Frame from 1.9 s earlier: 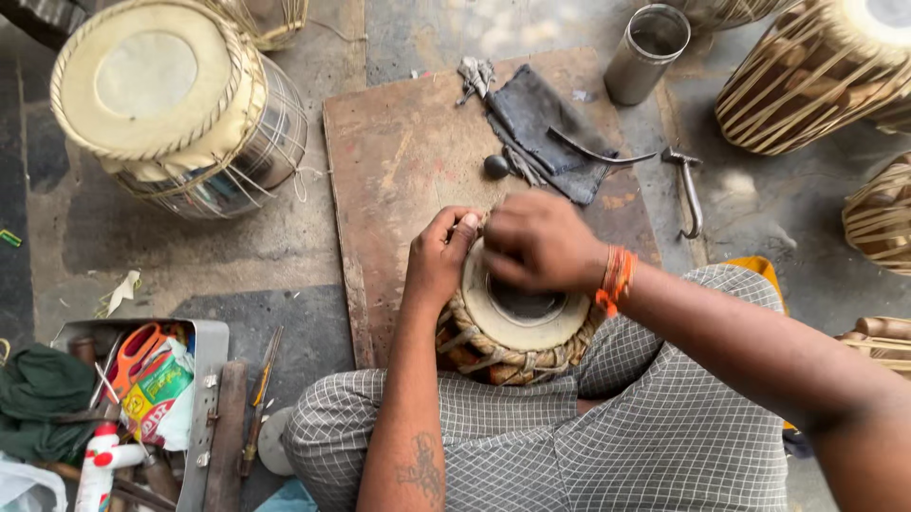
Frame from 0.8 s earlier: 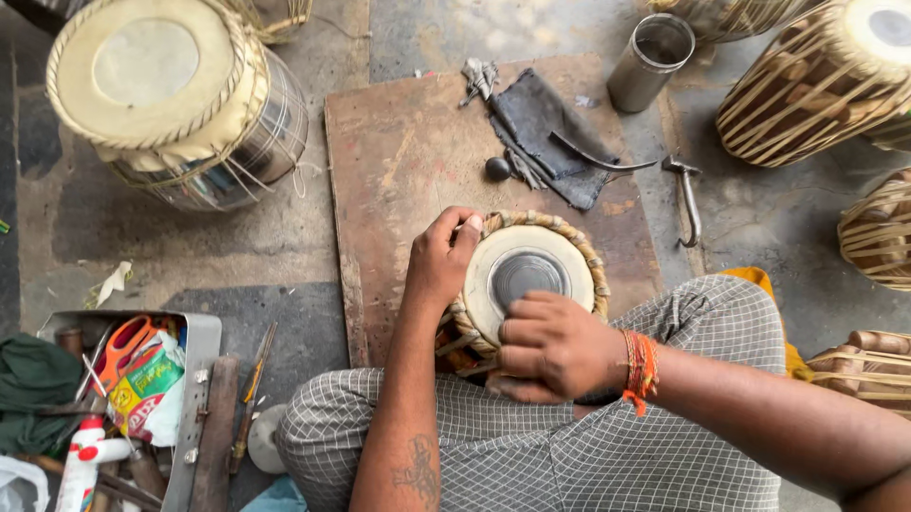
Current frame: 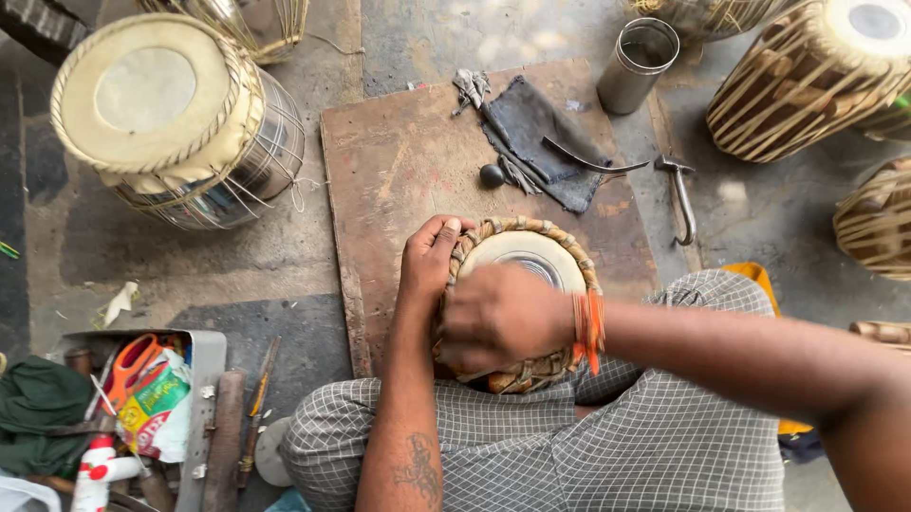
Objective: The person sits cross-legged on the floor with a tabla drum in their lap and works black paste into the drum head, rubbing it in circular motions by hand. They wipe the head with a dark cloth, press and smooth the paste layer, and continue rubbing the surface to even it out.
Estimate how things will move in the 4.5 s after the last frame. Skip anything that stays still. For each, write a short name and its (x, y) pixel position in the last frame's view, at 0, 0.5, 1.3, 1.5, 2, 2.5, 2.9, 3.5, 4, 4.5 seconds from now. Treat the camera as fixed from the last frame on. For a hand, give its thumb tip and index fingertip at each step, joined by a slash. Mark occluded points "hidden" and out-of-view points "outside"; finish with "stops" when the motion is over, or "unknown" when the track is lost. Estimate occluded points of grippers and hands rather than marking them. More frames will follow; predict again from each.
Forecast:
left hand: (453, 222)/(468, 226) (452, 226)/(465, 232) (451, 215)/(466, 219) (452, 222)/(464, 227) (447, 220)/(460, 220) (468, 268)/(450, 244) (493, 253)/(490, 246) (572, 250)/(570, 250) (587, 270)/(575, 275) (581, 277)/(563, 280)
right hand: (460, 354)/(458, 333) (460, 379)/(469, 355) (456, 327)/(470, 306) (455, 315)/(469, 298) (461, 288)/(471, 274) (471, 254)/(467, 228) (517, 241)/(504, 203) (531, 235)/(520, 211) stops

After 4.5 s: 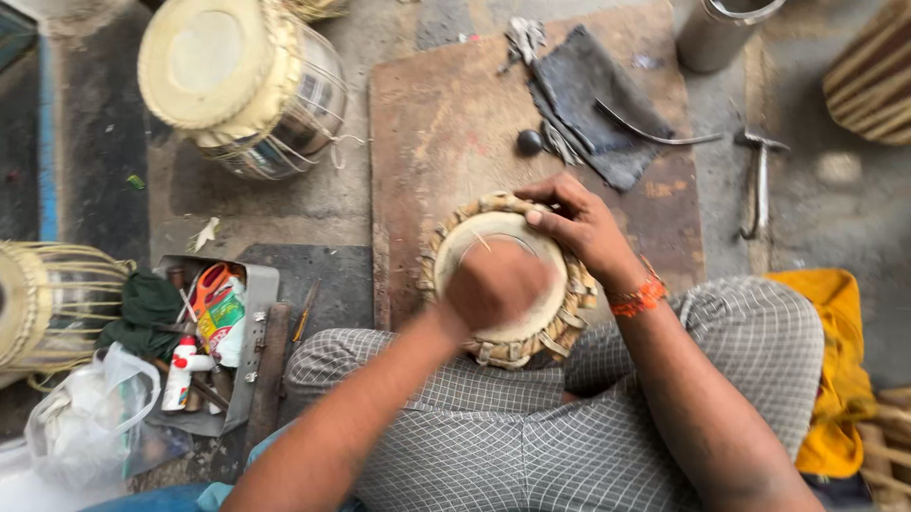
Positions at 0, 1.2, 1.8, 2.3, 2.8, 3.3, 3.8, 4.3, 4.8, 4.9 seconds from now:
left hand: (558, 276)/(541, 276) (535, 222)/(521, 225) (562, 257)/(543, 263) (539, 220)/(522, 218) (557, 263)/(545, 250) (548, 226)/(530, 233) (565, 235)/(549, 233) (586, 281)/(571, 274) (557, 219)/(544, 213) (565, 233)/(551, 224)
right hand: (532, 218)/(522, 196) (527, 202)/(521, 186) (492, 197)/(477, 189) (499, 208)/(478, 196) (515, 198)/(506, 179) (504, 203)/(492, 192) (507, 189)/(501, 193) (517, 188)/(505, 194) (510, 180)/(499, 192) (511, 184)/(497, 192)

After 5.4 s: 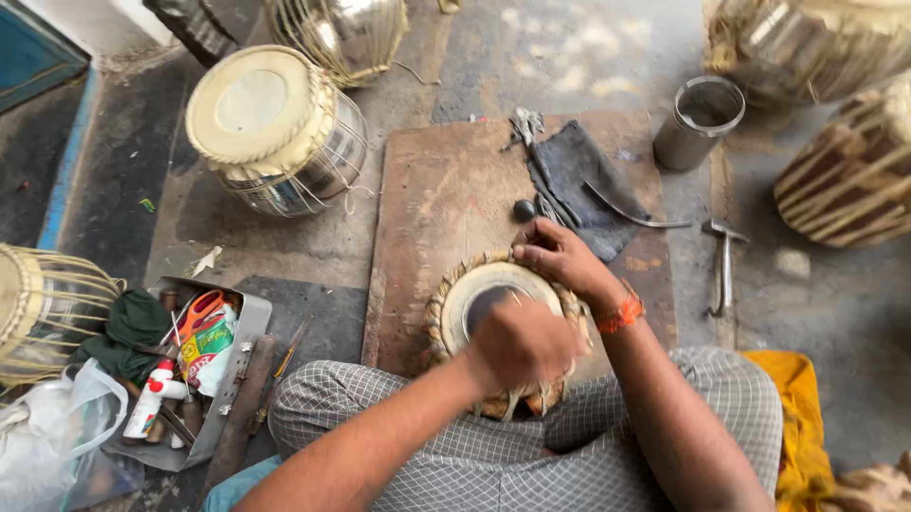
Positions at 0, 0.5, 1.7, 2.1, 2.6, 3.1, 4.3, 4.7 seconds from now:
smooth black oval polishing stone: hidden hidden hidden hidden hidden hidden (418, 257) (457, 280)
left hand: (570, 324)/(563, 311) (546, 271)/(538, 259) (565, 300)/(554, 294) (571, 315)/(564, 300) (560, 289)/(554, 285) (558, 302)/(547, 300) (414, 218)/(416, 227) (477, 257)/(472, 255)
right hand: (521, 253)/(522, 252) (525, 254)/(531, 263) (557, 291)/(554, 283) (568, 285)/(556, 282) (570, 284)/(558, 288) (576, 267)/(563, 266) (573, 227)/(583, 214) (568, 220)/(579, 214)

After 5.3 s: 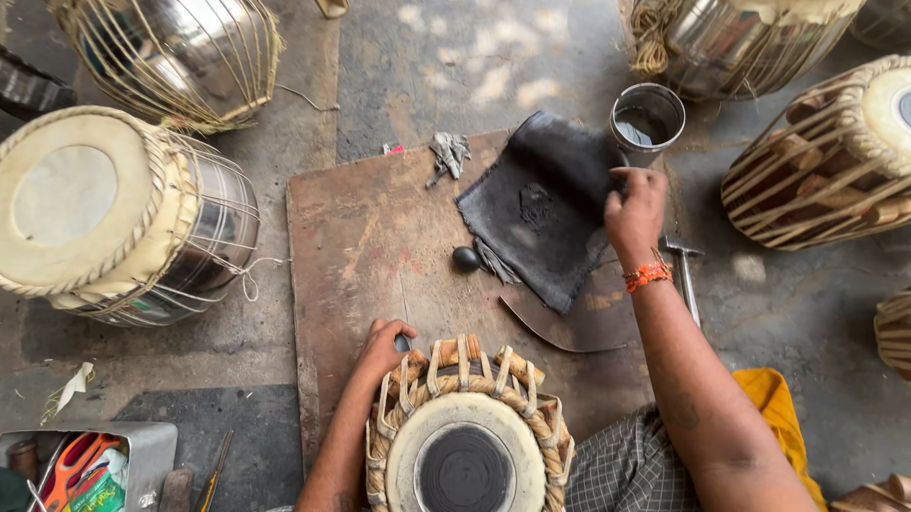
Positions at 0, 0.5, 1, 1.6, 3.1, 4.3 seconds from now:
left hand: (427, 352)/(418, 324) (416, 352)/(404, 314) (403, 357)/(387, 322) (405, 359)/(388, 325) (405, 356)/(389, 325) (404, 351)/(388, 318)
right hand: (598, 194)/(596, 172) (527, 236)/(542, 195) (521, 233)/(541, 197) (518, 234)/(536, 202) (534, 235)/(547, 202) (604, 175)/(646, 166)

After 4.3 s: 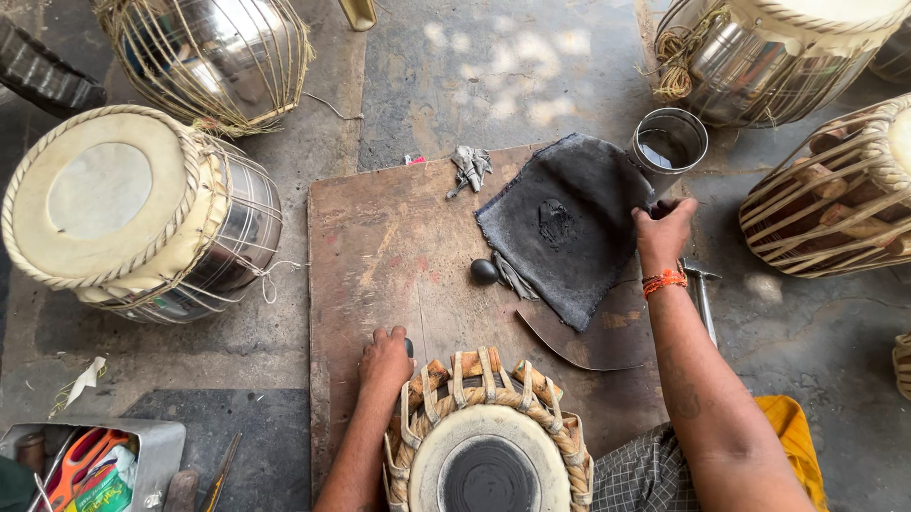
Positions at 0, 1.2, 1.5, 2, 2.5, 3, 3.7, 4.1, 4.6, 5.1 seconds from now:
small wooden tabla with braided rim and black centre: (487, 452) (488, 447) (492, 459) (495, 459) (497, 486) outside outside (494, 509) (490, 503) (492, 498)
smooth black oval polishing stone: (407, 347) (390, 382) stops
dark grey cloth: (567, 225) (536, 276) stops
left hand: (416, 361)/(401, 328) outside outside/(506, 507) outside/(547, 492) outside/(470, 450) (484, 504)/(468, 433) (511, 384)/(512, 361) (503, 377)/(500, 361) (503, 381)/(506, 351) (499, 369)/(487, 364)
right hand: (624, 195)/(667, 188) (565, 347)/(561, 315) (573, 349)/(567, 321) (573, 354)/(565, 327) (584, 373)/(576, 343) outside/(540, 456) outside/(502, 491) outside/(518, 482) outside/(508, 485) outside/(508, 476)

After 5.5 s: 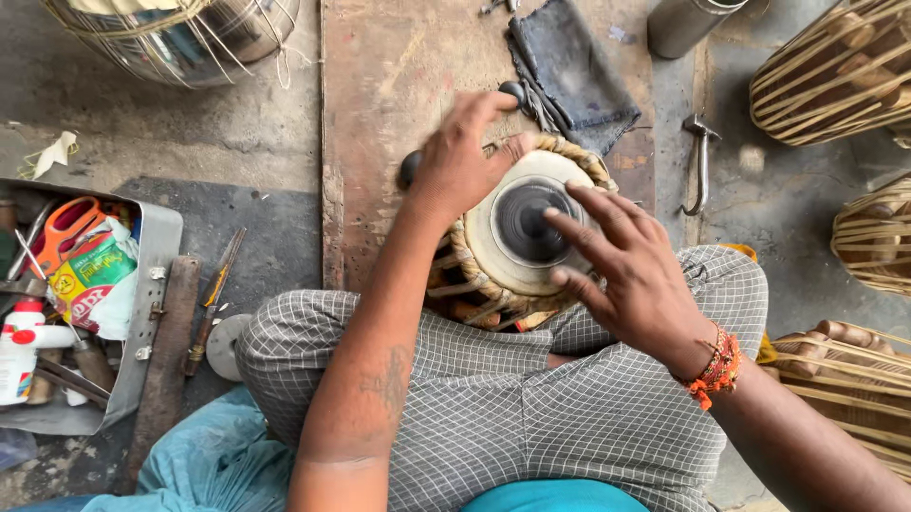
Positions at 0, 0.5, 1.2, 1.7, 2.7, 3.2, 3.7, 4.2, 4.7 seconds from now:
left hand: (531, 141)/(506, 111) (528, 150)/(529, 133) (509, 139)/(491, 134) (531, 149)/(528, 128) (528, 149)/(525, 131) (528, 146)/(521, 130) (532, 155)/(522, 122) (528, 152)/(523, 137) (502, 140)/(475, 136)
right hand: (549, 277)/(544, 212) (544, 294)/(538, 229) (542, 262)/(547, 208) (552, 283)/(552, 215) (539, 298)/(537, 229) (538, 299)/(537, 230) (548, 301)/(543, 230) (537, 297)/(537, 228) (553, 285)/(555, 222)

